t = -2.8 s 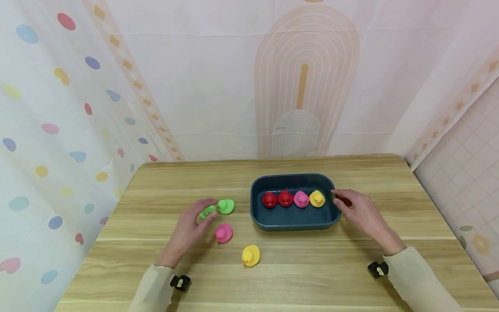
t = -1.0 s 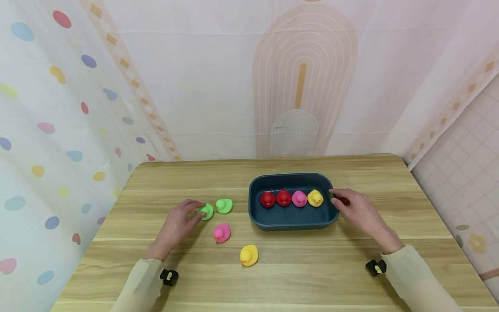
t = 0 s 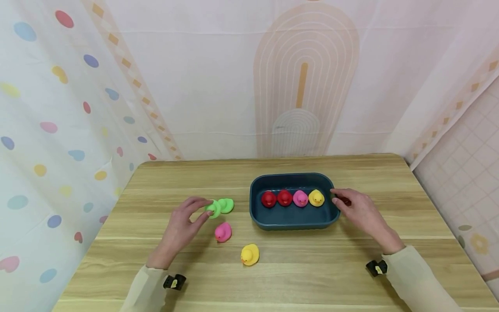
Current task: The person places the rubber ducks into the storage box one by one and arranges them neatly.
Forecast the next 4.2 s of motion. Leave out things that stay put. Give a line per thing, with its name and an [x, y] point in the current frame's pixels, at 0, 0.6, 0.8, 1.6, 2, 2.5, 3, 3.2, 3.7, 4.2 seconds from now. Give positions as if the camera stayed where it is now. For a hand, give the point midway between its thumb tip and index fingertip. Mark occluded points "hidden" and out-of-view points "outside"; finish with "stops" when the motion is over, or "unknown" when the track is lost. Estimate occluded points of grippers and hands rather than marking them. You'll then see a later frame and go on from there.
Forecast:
green rubber duck: [213, 209] [226, 205] [233, 205] [257, 206] [264, 208] [267, 211] [268, 214] stops
left hand: [201, 208] [215, 206] [221, 205] [246, 206] [254, 207] [256, 209] [258, 213] stops

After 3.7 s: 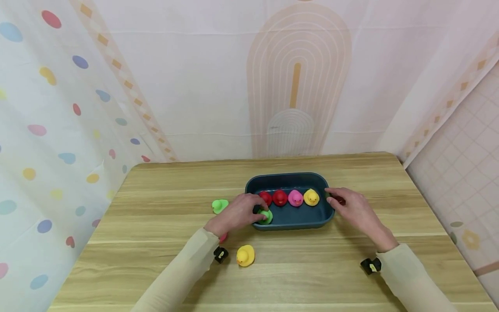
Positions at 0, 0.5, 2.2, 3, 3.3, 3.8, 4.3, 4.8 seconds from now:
left hand: [256, 214] [255, 211] [216, 207] [211, 205] [207, 206] stops

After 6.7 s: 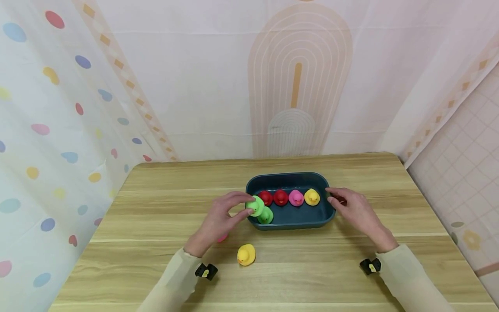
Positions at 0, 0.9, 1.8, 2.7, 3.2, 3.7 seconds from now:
green rubber duck: [255, 205] [271, 207] [278, 210] [282, 214] stops
left hand: [244, 207] [260, 207] [268, 209] [272, 212] stops

